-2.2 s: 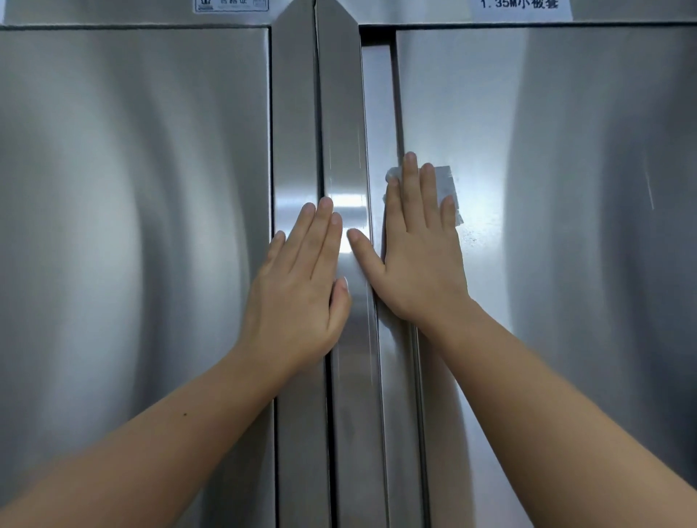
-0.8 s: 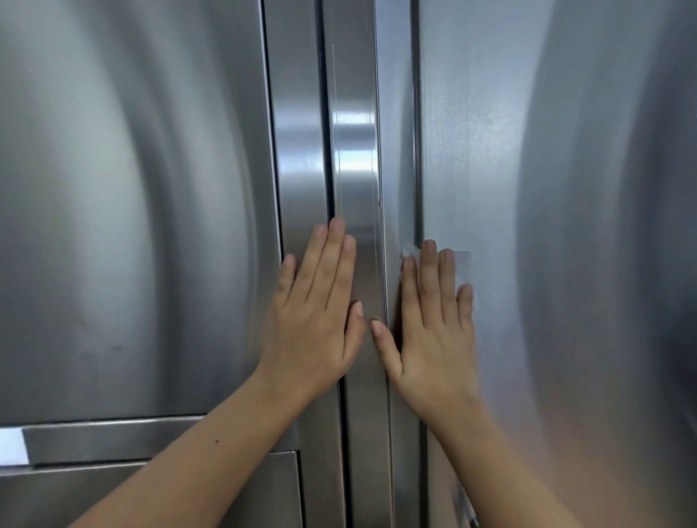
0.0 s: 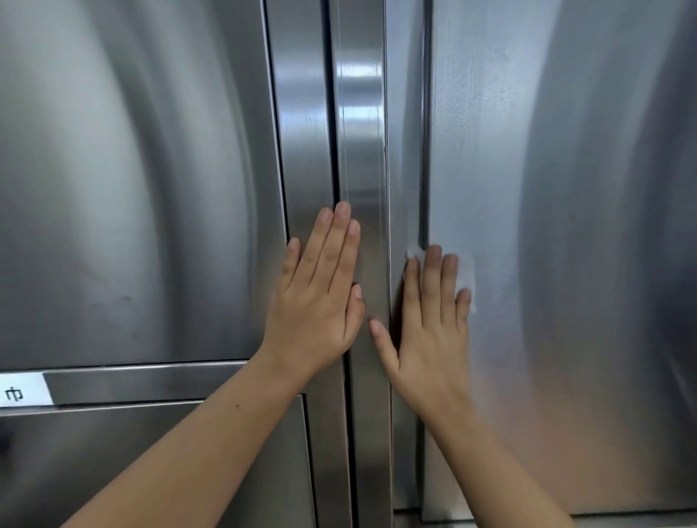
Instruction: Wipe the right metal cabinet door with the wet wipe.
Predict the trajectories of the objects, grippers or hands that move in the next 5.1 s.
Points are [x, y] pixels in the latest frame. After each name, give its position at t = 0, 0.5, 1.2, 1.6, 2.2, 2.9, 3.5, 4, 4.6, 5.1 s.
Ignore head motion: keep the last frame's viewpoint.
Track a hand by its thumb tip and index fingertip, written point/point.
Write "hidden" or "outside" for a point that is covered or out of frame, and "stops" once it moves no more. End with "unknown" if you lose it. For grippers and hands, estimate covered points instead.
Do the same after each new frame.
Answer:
white wet wipe: [440, 280] [441, 263] [438, 356] [439, 330] [437, 383] [433, 486] [433, 499] [435, 467] [435, 456] [432, 484]
left hand: [351, 278]/[343, 216] [350, 277]/[343, 214] [352, 295]/[346, 235] [356, 323]/[345, 268] [364, 383]/[354, 333] [363, 387]/[356, 339] stops
right hand: [373, 309]/[416, 256] [374, 300]/[417, 241] [381, 389]/[418, 331] [381, 361]/[418, 309] [380, 410]/[418, 362] [390, 514]/[420, 461] outside/[419, 475] [392, 498]/[418, 446] [387, 483]/[418, 432] [388, 511]/[420, 456]

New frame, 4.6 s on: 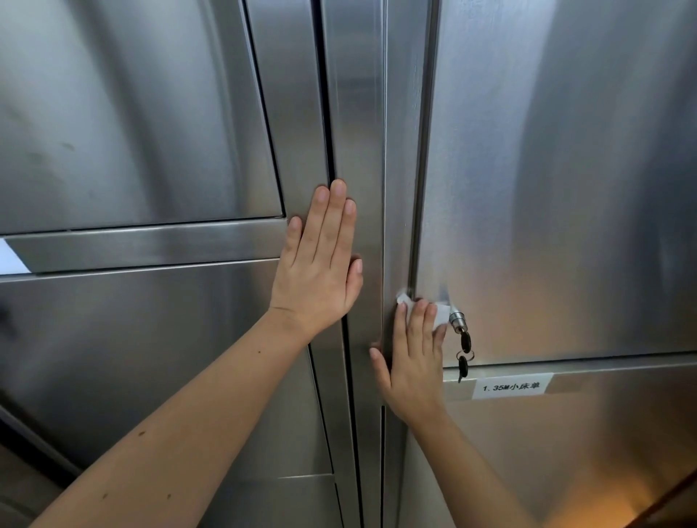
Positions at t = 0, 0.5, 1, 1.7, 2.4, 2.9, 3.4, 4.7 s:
white wet wipe: [424, 315] [419, 338] [439, 186] outside hidden hidden hidden hidden
left hand: [353, 252]/[342, 195] [352, 254]/[343, 197] [347, 122]/[345, 31] outside outside outside outside outside
right hand: [378, 338]/[409, 296] [379, 359]/[410, 318] [375, 227]/[414, 166] outside unknown

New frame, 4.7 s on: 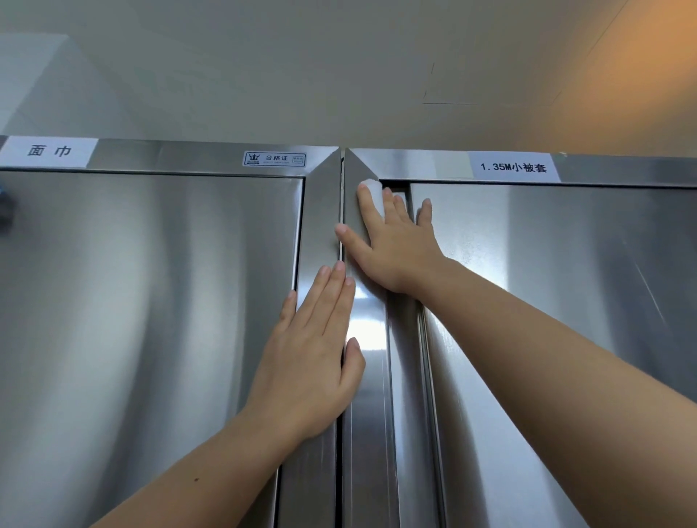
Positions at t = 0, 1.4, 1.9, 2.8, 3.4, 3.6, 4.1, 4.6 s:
white wet wipe: [381, 201] [380, 207] [377, 198] [376, 233] [376, 243] [378, 271] [383, 307] [379, 329]
left hand: [349, 334]/[347, 278] [349, 334]/[346, 260] [351, 334]/[347, 265] [332, 360]/[330, 296] [334, 368]/[332, 295] [333, 366]/[331, 293] [329, 368]/[331, 299] [323, 395]/[325, 329]
right hand: [341, 226]/[360, 182] [344, 243]/[366, 186] [341, 232]/[365, 176] [346, 269]/[365, 213] [353, 280]/[369, 222] [350, 314]/[369, 251] [354, 353]/[372, 288] [354, 378]/[372, 311]

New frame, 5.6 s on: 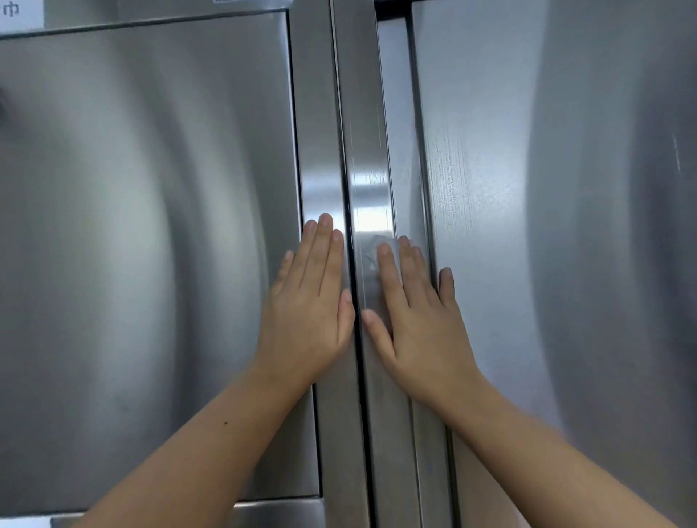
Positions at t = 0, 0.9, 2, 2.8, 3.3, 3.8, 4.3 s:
white wet wipe: [388, 257] [395, 314] [403, 396] [405, 413] [406, 423] [410, 466] outside
left hand: [339, 285]/[330, 227] [344, 329]/[334, 271] [353, 415]/[338, 355] [366, 486]/[347, 426] [368, 493]/[351, 429] [374, 521]/[358, 457] outside
right hand: [363, 304]/[384, 241] [373, 366]/[391, 303] [380, 451]/[402, 383] [379, 470]/[406, 399] [382, 476]/[404, 407] [391, 522]/[407, 451] outside

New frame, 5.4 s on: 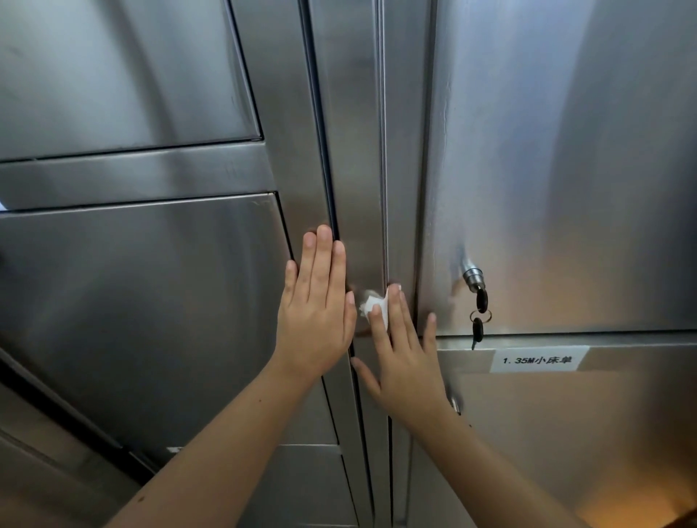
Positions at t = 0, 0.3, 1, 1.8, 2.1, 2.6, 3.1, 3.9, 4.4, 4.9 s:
white wet wipe: [378, 308] [380, 333] [381, 337] [386, 374] [409, 382] [415, 407] [425, 390] stops
left hand: [344, 283]/[328, 236] [345, 288]/[328, 242] [351, 317]/[334, 279] [360, 354]/[347, 335] [365, 384]/[350, 356] stops
right hand: [356, 350]/[377, 293] [360, 372]/[378, 317] [357, 374]/[376, 325] [363, 407]/[385, 356] [387, 410]/[410, 371] [393, 420]/[431, 397] [387, 406]/[419, 373] [392, 407]/[415, 371] [383, 407]/[417, 372] [381, 409]/[416, 373]

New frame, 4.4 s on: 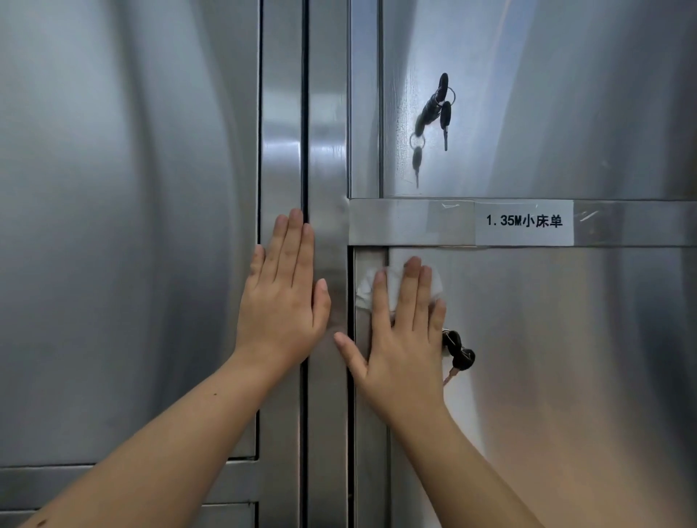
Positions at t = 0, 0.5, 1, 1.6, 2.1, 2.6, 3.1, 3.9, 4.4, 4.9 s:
white wet wipe: [399, 290] [398, 296] [397, 288] [390, 279] [390, 279] [394, 349] [391, 428] [389, 463] [394, 483] outside
left hand: [319, 275]/[302, 220] [318, 275]/[301, 220] [317, 276]/[301, 221] [317, 276]/[301, 221] [317, 280]/[301, 225] [315, 314]/[302, 266] [322, 437]/[309, 385] [323, 496]/[312, 443] [325, 510]/[313, 454] outside/[314, 495]
right hand: [340, 322]/[387, 269] [337, 329]/[386, 273] [337, 322]/[387, 265] [339, 305]/[390, 249] [337, 311]/[387, 253] [343, 383]/[389, 325] [342, 457]/[388, 396] [343, 489]/[388, 427] [346, 516]/[386, 450] outside/[387, 503]

